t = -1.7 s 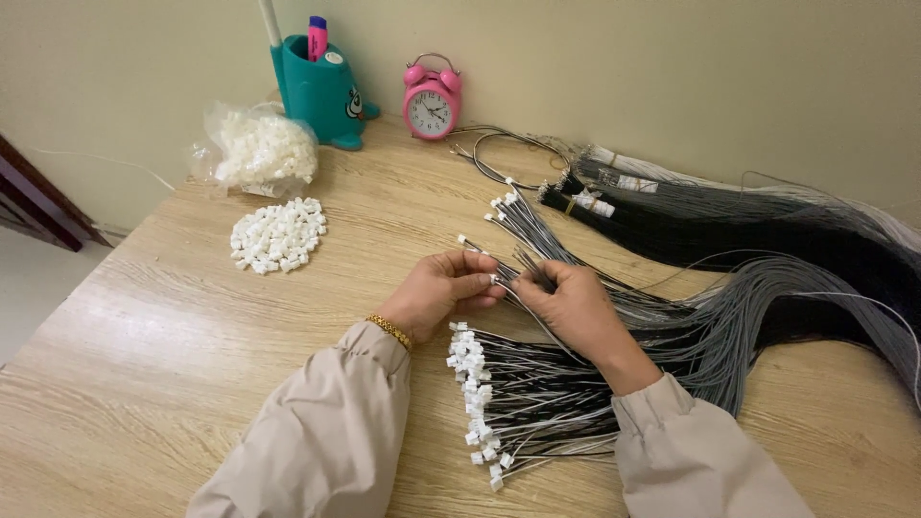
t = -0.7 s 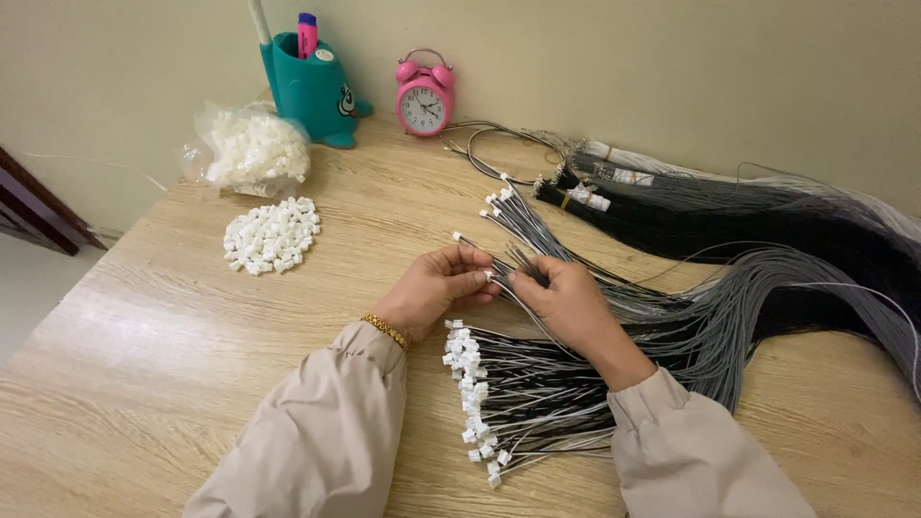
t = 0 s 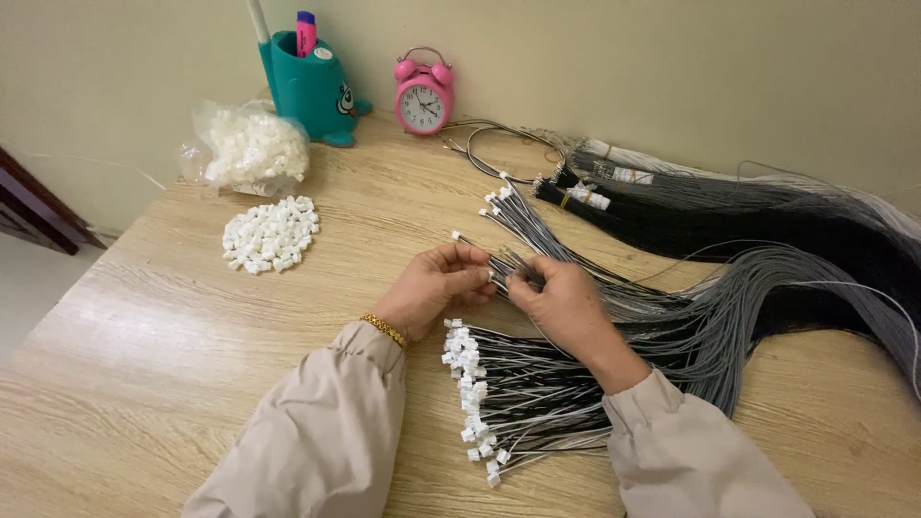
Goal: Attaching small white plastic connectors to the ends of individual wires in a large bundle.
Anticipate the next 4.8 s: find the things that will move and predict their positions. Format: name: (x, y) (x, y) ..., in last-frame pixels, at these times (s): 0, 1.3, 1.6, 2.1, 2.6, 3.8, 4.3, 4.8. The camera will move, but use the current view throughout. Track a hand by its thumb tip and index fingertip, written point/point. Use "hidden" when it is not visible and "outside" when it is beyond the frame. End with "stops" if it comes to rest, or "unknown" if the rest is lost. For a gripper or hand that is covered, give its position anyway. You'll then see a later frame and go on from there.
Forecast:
bunch of loose grey wires: (527, 275) (494, 315) (496, 313) (511, 283) (513, 275) (532, 260) stops
left hand: (489, 276)/(487, 261) (490, 273)/(485, 259) (488, 271)/(488, 261) (467, 239)/(493, 258) (484, 269)/(491, 261) stops
right hand: (508, 285)/(517, 286) (490, 331)/(493, 326) (491, 328)/(494, 335) (507, 301)/(506, 307) (514, 270)/(511, 283) (511, 272)/(513, 272) (505, 281)/(508, 279) (512, 276)/(514, 275)

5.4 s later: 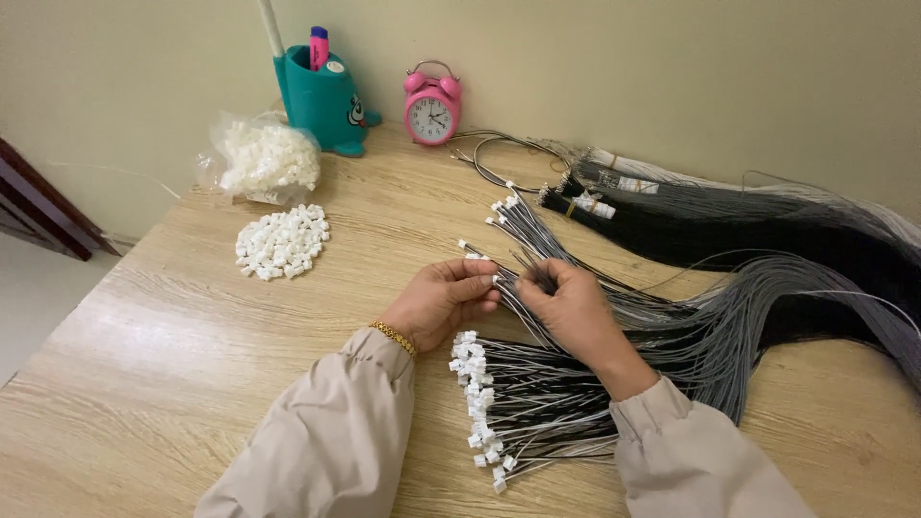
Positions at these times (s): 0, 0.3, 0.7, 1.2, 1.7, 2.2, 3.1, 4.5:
right hand: (514, 285)/(519, 284) (509, 285)/(517, 284) (513, 289)/(517, 287) (515, 286)/(521, 288) (507, 285)/(516, 288) (507, 287)/(513, 284) (529, 268)/(515, 279) (516, 288)/(518, 286)

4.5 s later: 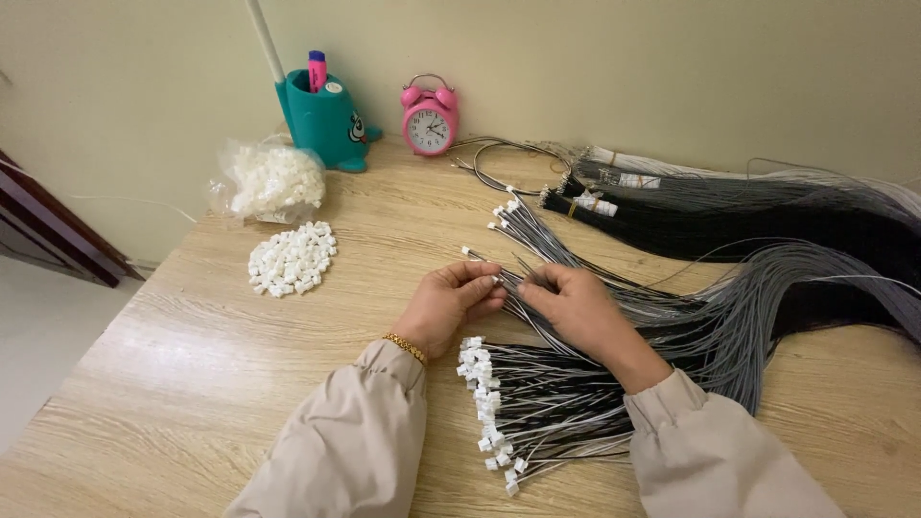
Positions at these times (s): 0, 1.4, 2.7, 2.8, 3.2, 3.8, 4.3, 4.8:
bunch of loose grey wires: (535, 279) (533, 283) hidden hidden hidden (521, 323) (531, 307) (539, 291)
bundle of grey wires with white connectors: (543, 240) (543, 240) (536, 247) (539, 240) (542, 218) (539, 246) stops
small bunch of black and white wires with connectors: hidden hidden hidden hidden hidden hidden (484, 307) (493, 290)
left hand: (490, 280)/(497, 270) (496, 281)/(502, 272) (521, 366)/(540, 357) (521, 368)/(541, 359) (522, 367)/(547, 357) (472, 309)/(502, 280) (478, 267)/(500, 275) (487, 278)/(495, 272)
right hand: (519, 291)/(521, 289) (510, 290)/(517, 290) (533, 279)/(551, 279) (542, 268)/(554, 270) (549, 242)/(561, 245) (517, 352)/(514, 339) (527, 314)/(519, 314) (525, 308)/(526, 298)

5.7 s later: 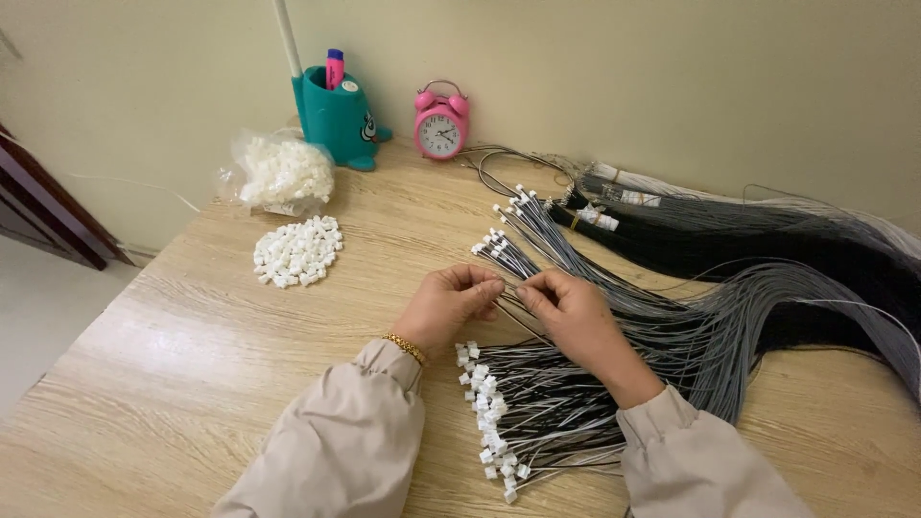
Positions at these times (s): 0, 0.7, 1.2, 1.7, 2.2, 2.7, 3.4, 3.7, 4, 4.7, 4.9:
left hand: (504, 285)/(500, 280) (506, 285)/(504, 278) (496, 283)/(501, 262) (491, 281)/(499, 263) (494, 273)/(499, 260) (499, 273)/(495, 265) (495, 268)/(502, 267) (495, 271)/(503, 267) stops

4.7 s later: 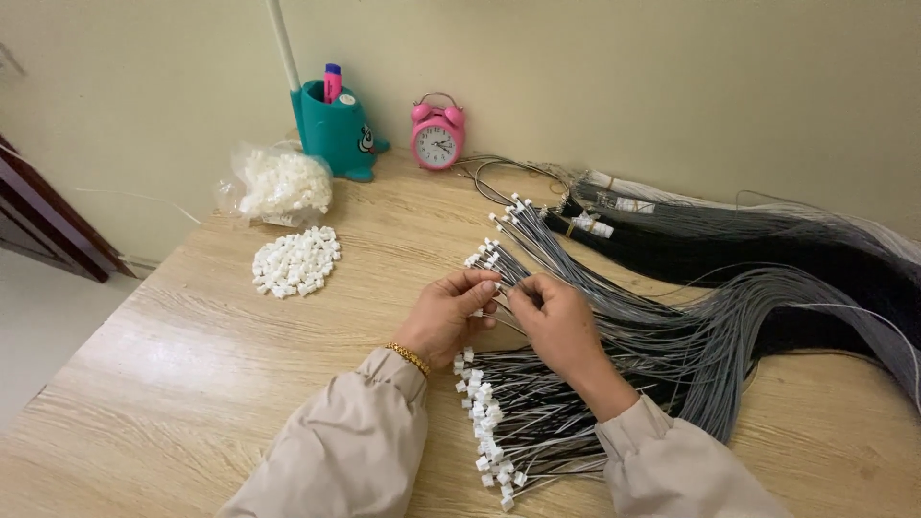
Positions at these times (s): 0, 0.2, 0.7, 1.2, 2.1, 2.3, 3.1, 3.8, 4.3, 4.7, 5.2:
right hand: (511, 296)/(510, 301) (510, 294)/(510, 299) (529, 289)/(523, 282) (509, 294)/(509, 291) (514, 300)/(512, 297) stops

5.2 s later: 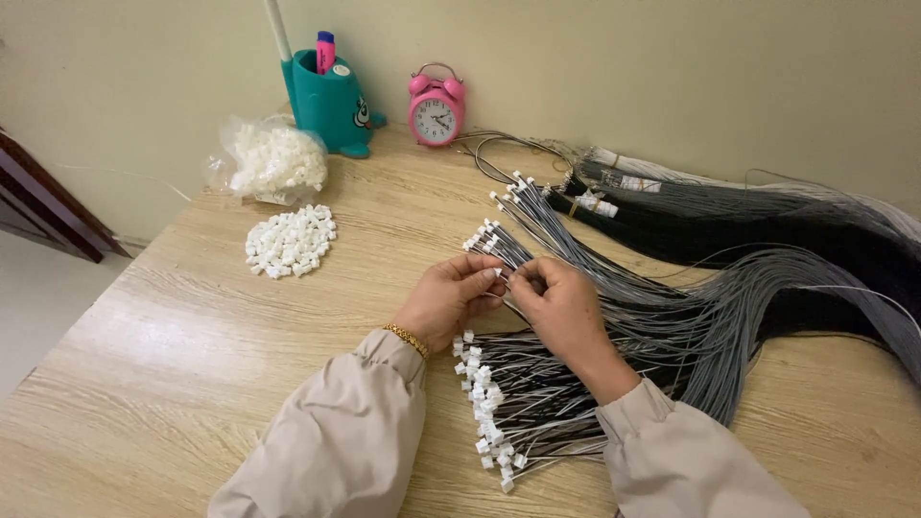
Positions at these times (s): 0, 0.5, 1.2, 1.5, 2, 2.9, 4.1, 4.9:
bunch of loose grey wires: (524, 279) (532, 268) (536, 259) (522, 274) stops
right hand: (512, 281)/(512, 281) (530, 269)/(529, 261) (529, 257)/(523, 263) (512, 273)/(510, 277) (516, 274)/(512, 271) (517, 279)/(517, 279) stops

